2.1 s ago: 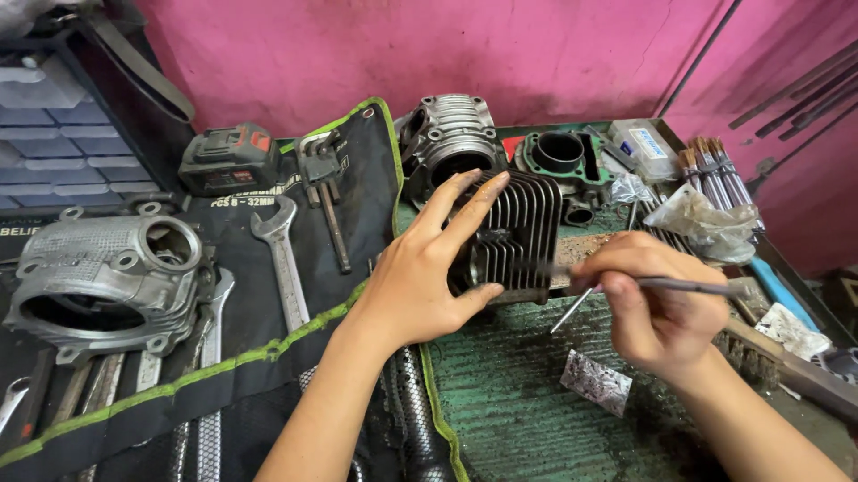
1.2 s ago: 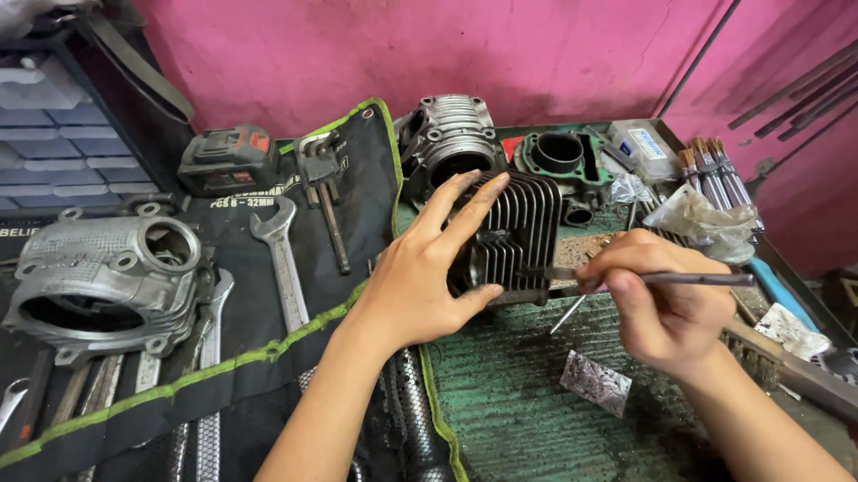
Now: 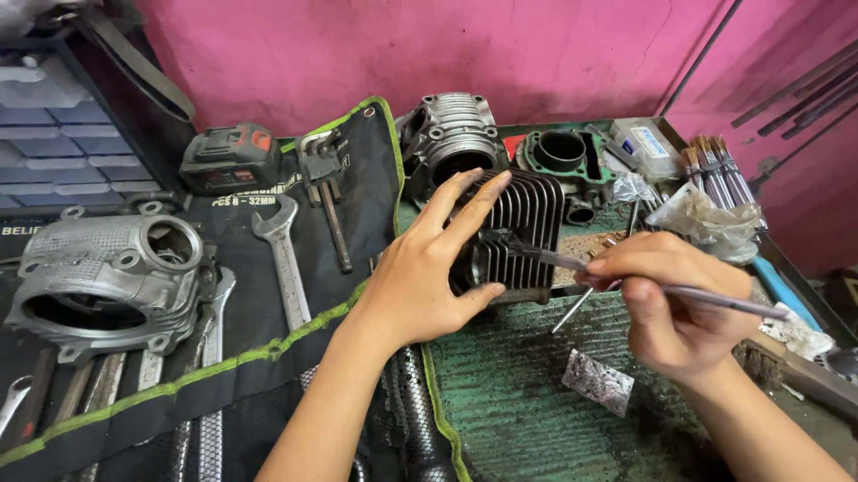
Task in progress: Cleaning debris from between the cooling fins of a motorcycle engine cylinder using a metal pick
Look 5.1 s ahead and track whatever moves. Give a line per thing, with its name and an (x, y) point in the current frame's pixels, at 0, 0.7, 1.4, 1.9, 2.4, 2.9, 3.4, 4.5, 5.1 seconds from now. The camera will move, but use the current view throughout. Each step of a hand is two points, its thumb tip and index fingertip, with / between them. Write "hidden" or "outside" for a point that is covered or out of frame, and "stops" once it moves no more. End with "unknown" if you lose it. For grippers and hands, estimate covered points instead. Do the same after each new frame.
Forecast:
thin brush with gray-purple handle: (646, 281) (638, 285) (615, 268) (607, 267) (643, 268) (641, 286) (548, 308) (585, 293) (599, 287)
left hand: (497, 293)/(503, 175) (497, 295)/(504, 175) (500, 271)/(491, 162) (498, 311)/(487, 163) stops
right hand: (637, 279)/(600, 267) (622, 279)/(589, 269) (605, 267)/(573, 255) (604, 269)/(573, 265) (627, 262)/(603, 265) (633, 293)/(592, 275) (524, 310)/(514, 282) (573, 296)/(548, 271) (589, 287)/(559, 266)

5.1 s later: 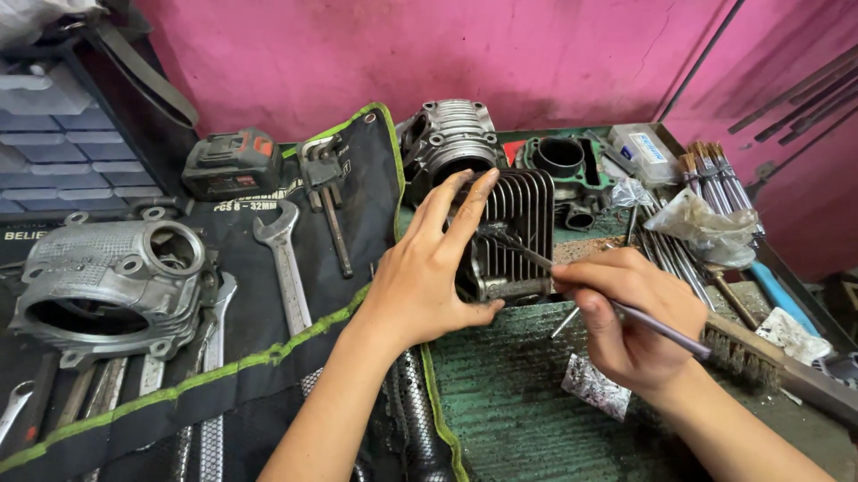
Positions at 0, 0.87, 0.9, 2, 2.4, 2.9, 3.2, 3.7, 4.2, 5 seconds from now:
thin brush with gray-purple handle: (598, 292) (621, 303) (618, 296) (607, 301) (600, 292) (580, 317) (623, 288) (596, 283) (607, 290) (588, 285)
right hand: (588, 292)/(558, 271) (603, 296)/(569, 283) (609, 291)/(572, 275) (596, 300)/(563, 281) (585, 292)/(561, 270) (554, 311)/(535, 293) (634, 285)/(599, 291) (581, 281)/(557, 261) (587, 286)/(562, 291) (574, 289)/(550, 270)

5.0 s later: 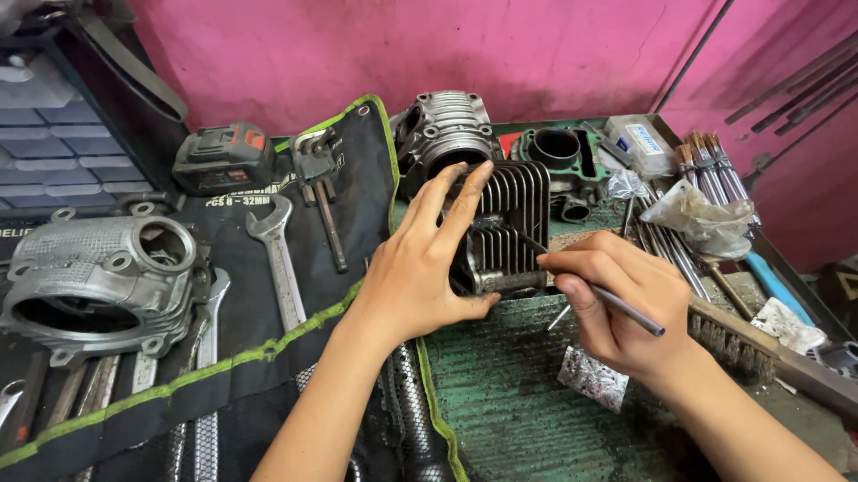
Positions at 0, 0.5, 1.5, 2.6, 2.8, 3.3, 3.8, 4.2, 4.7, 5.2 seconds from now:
black finned engine cylinder: (497, 229) (496, 229) (499, 230) (499, 231) (500, 231) (505, 236) (506, 237) (506, 236) (513, 239) (505, 236)
thin brush with gray-purple handle: (582, 277) (631, 283) (632, 285) (647, 262) (649, 256) (644, 252) (628, 254) (627, 253) (608, 282) (609, 257)
left hand: (491, 306)/(486, 166) (493, 303)/(485, 165) (494, 304)/(488, 169) (492, 307)/(490, 169) (495, 308)/(467, 165) (494, 316)/(481, 179) (491, 319)/(479, 179) (491, 319)/(479, 178) (495, 323)/(490, 178) (491, 317)/(480, 177)
right hand: (568, 281)/(544, 263) (619, 277)/(578, 266) (618, 279)/(575, 295) (635, 252)/(598, 231) (636, 247)/(605, 225) (623, 237)/(603, 214) (610, 243)/(590, 220) (611, 239)/(586, 220) (585, 274)/(566, 264) (591, 251)/(564, 229)

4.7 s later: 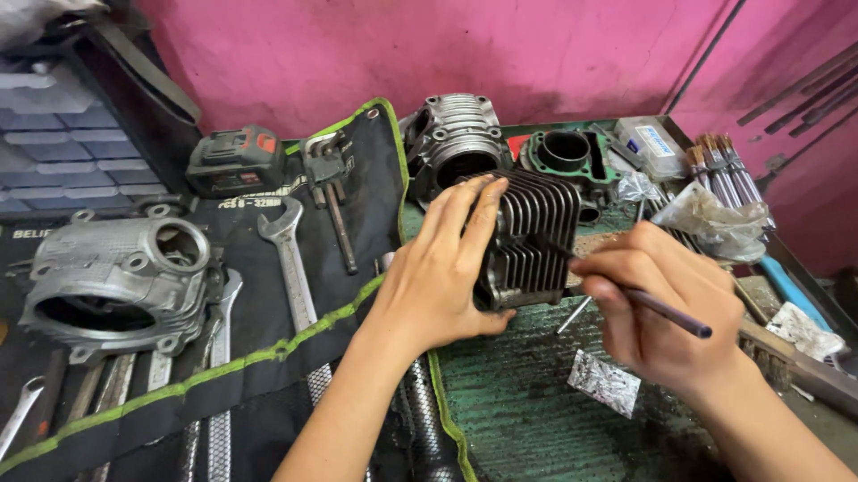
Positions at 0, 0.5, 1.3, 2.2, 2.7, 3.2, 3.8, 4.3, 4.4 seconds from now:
thin brush with gray-purple handle: (621, 285) (622, 260) (622, 275) (615, 282) (603, 291) (621, 293) (581, 302) (601, 306) (605, 291)
right hand: (597, 276)/(578, 267) (604, 253)/(575, 232) (598, 263)/(567, 244) (591, 274)/(561, 254) (581, 289)/(554, 272) (601, 287)/(566, 262) (563, 304)/(535, 278) (580, 304)/(548, 287) (589, 287)/(560, 272)

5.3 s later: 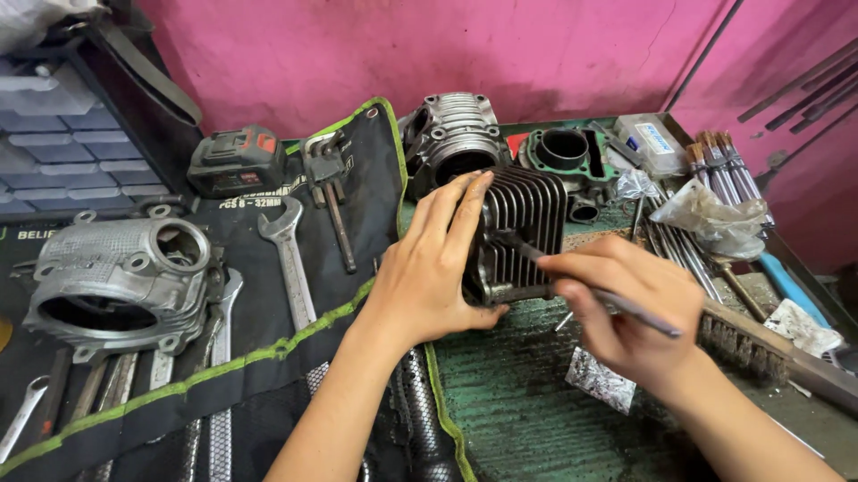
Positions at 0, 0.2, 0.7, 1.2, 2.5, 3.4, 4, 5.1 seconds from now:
thin brush with gray-purple handle: (590, 285) (592, 292) (582, 296) (581, 321) (580, 319) (599, 297) (595, 317) (616, 321)
left hand: (498, 314)/(485, 177) (498, 314)/(483, 174) (504, 306)/(474, 170) stops
right hand: (565, 283)/(544, 263) (572, 291)/(541, 281) (566, 303)/(537, 283) (555, 319)/(534, 310) (555, 316)/(534, 307) (588, 303)/(554, 281) (568, 316)/(544, 305) (587, 321)/(549, 300)

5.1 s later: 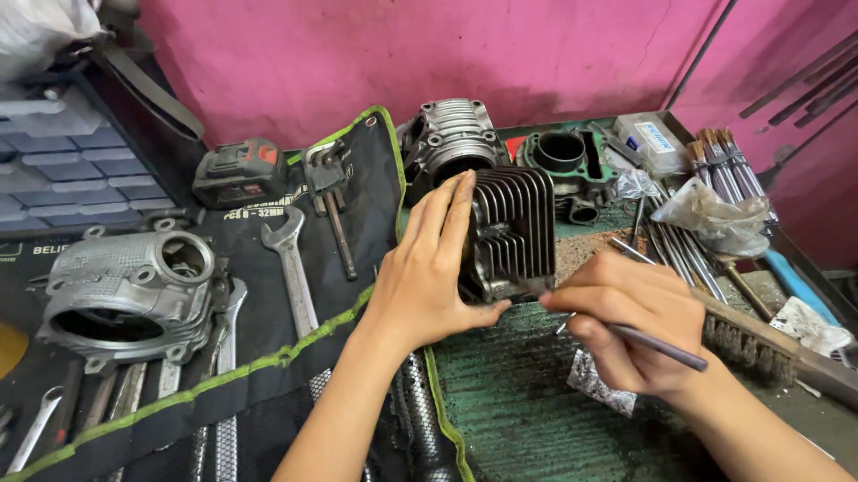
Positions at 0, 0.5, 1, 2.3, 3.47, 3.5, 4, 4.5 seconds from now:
thin brush with gray-purple handle: (609, 324) (603, 293) (604, 292) (602, 291) (605, 293) (606, 300) (623, 312) (624, 291)
right hand: (578, 324)/(543, 303) (593, 300)/(559, 278) (594, 297)/(557, 276) (592, 294)/(558, 282) (585, 297)/(553, 282) (580, 299)/(549, 284) (592, 308)/(562, 297) (611, 288)/(574, 268)

